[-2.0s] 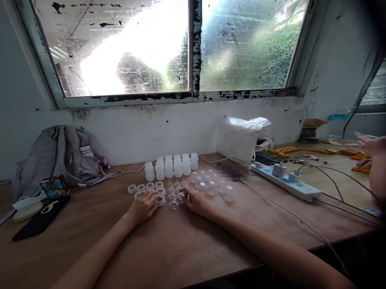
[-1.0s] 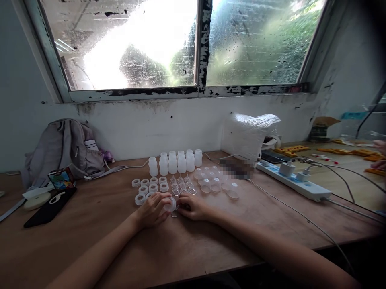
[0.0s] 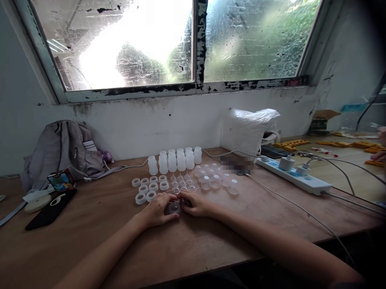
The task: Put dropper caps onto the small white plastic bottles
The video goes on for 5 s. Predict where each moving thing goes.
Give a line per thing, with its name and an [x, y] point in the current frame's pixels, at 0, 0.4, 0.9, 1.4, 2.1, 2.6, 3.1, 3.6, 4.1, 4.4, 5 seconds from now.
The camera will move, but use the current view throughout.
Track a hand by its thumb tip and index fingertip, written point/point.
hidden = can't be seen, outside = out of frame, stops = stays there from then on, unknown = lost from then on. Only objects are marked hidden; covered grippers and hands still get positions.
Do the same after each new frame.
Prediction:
white plastic screw ring: [174, 208] [175, 208] [173, 204] [178, 200] [173, 200] [174, 200] [175, 202] [175, 203] [174, 200] stops
clear silicone dropper tip: [175, 207] [175, 206] [175, 202] [178, 200] [174, 200] stops
left hand: [177, 217]/[179, 201] [179, 216]/[180, 202] [171, 196]/[173, 198] [173, 196]/[175, 193] [172, 202]/[175, 198] [172, 197]/[173, 195] [173, 197]/[173, 201] [174, 200]/[172, 202] [173, 199]/[174, 196] [172, 204]/[174, 197] [172, 203]/[175, 198]
right hand: [185, 207]/[178, 202] [184, 205]/[178, 202] [181, 207]/[174, 194] [181, 198]/[183, 198] [178, 202]/[175, 197] [176, 197]/[174, 195] [177, 197]/[178, 202] [176, 199]/[177, 202] [177, 200]/[174, 195] [179, 203]/[175, 196] [180, 203]/[176, 197]

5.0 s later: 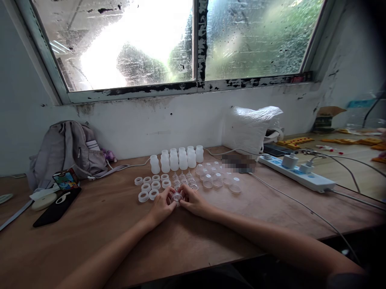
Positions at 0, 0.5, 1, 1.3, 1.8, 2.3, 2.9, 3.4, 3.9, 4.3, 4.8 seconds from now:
white plastic screw ring: [177, 197] [175, 195] [175, 202] [172, 198] [170, 196] [179, 198] [179, 202] [182, 190] [189, 182] [189, 184] [189, 189]
clear silicone dropper tip: [177, 197] [176, 193] [177, 197] [176, 196] [174, 193] [183, 194] [184, 197] [186, 187] [194, 183] [193, 181] [194, 186]
small white plastic bottle: [155, 165] [155, 165] [155, 165] [155, 165] [155, 165] [155, 165] [155, 165] [165, 169] [180, 194] [178, 196] [178, 201]
left hand: [175, 201]/[177, 196] [175, 193]/[175, 191] [174, 192]/[175, 189] [179, 202]/[175, 188] [173, 201]/[175, 189] [168, 186]/[169, 178] [157, 162]/[153, 158] [165, 166]/[160, 159] [186, 198]/[183, 186] [184, 195]/[185, 189] [184, 198]/[184, 198]
right hand: [182, 200]/[178, 195] [180, 193]/[177, 188] [180, 197]/[179, 194] [179, 197]/[178, 194] [179, 193]/[180, 195] [184, 188]/[186, 195] [183, 190]/[189, 198] [189, 183]/[189, 186] [198, 173]/[197, 176] [198, 174]/[197, 178] [195, 176]/[203, 186]

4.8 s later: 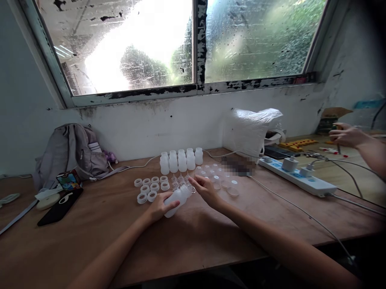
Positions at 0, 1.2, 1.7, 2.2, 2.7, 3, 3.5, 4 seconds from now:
white plastic screw ring: [185, 192] [186, 193] [181, 187] [165, 188] [171, 187] [175, 189] [174, 187] [179, 196]
clear silicone dropper tip: [190, 189] [191, 191] [182, 183] [165, 182] [172, 183] [178, 186] [177, 185] [184, 195]
small white plastic bottle: [174, 203] [174, 198] [177, 201] [169, 202] [169, 195] [172, 197] [169, 193] [172, 200]
clear plastic dome cap: [233, 189] [233, 189] [233, 189] [233, 189] [233, 189] [232, 188] [187, 178] [186, 194]
left hand: [179, 201]/[180, 200] [177, 205]/[175, 193] [184, 208]/[182, 197] [177, 205]/[176, 203] [179, 201]/[174, 192] [180, 202]/[172, 190] [174, 199]/[169, 186] [175, 206]/[174, 191]
right hand: [190, 179]/[199, 188] [189, 186]/[197, 195] [180, 185]/[177, 185] [161, 182]/[161, 177] [195, 182]/[196, 181] [230, 183]/[233, 181] [194, 173]/[193, 173] [189, 184]/[191, 191]

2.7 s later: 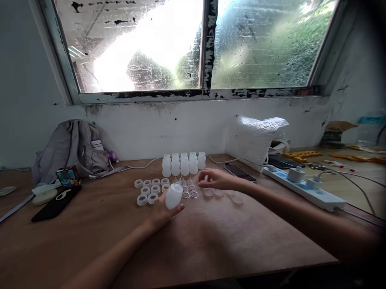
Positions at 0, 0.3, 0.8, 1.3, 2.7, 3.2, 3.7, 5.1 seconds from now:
white plastic screw ring: [177, 189] [181, 192] [179, 190] [185, 200] [190, 194] [152, 160] [156, 160] [156, 160]
clear silicone dropper tip: [178, 185] [184, 188] [184, 187] [190, 198] [194, 194] [151, 158] [155, 156] [156, 156]
small white plastic bottle: [173, 198] [176, 200] [172, 196] [175, 204] [179, 196] [155, 166] stops
clear plastic dome cap: [236, 197] [237, 195] [193, 181] [190, 198] [194, 194] [151, 159] [155, 157] [156, 157]
white plastic screw ring: [153, 198] [153, 198] [153, 198] [153, 198] [153, 198] [153, 198] [153, 198] [168, 205]
clear silicone dropper tip: hidden hidden hidden hidden hidden [180, 193] [180, 193] [176, 212]
left hand: [183, 205]/[177, 195] [184, 207]/[175, 194] [177, 203]/[171, 189] [177, 210]/[177, 194] [177, 202]/[179, 187] [160, 168]/[152, 162] [159, 167]/[150, 159] [171, 211]/[172, 202]
right hand: [200, 186]/[200, 185] [234, 190]/[237, 188] [200, 176]/[198, 176] [193, 189]/[195, 196] [197, 190]/[192, 195] [190, 194]/[187, 196] [190, 194]/[186, 197] [179, 215]/[176, 208]

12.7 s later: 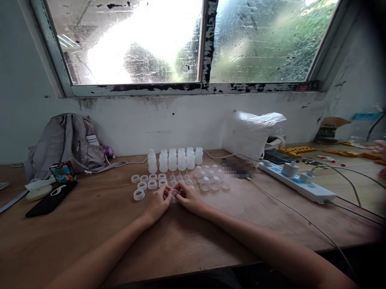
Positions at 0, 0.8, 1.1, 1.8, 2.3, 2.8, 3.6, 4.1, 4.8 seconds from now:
white plastic screw ring: [174, 195] [169, 193] [168, 196] [169, 192] [167, 193] [155, 185] [149, 182] [161, 183] [166, 187]
clear silicone dropper tip: [174, 193] [172, 191] [172, 194] [173, 192] [171, 192] [157, 183] [152, 180] [160, 180] [165, 183]
small white plastic bottle: [163, 162] [163, 162] [163, 162] [163, 162] [163, 162] [162, 162] [170, 185] [172, 192] [168, 200]
left hand: [172, 193]/[173, 193] [166, 193]/[170, 186] [165, 196]/[174, 189] [173, 196]/[174, 188] [169, 199]/[172, 192] [161, 186]/[161, 180] [155, 179]/[154, 176] [161, 182]/[160, 177] [168, 190]/[165, 180]
right hand: [176, 194]/[175, 193] [177, 189]/[173, 184] [175, 195]/[174, 190] [174, 195]/[178, 195] [175, 198]/[177, 197] [165, 156]/[163, 150] [174, 177]/[174, 175] [172, 198]/[172, 179] [166, 207]/[164, 195]

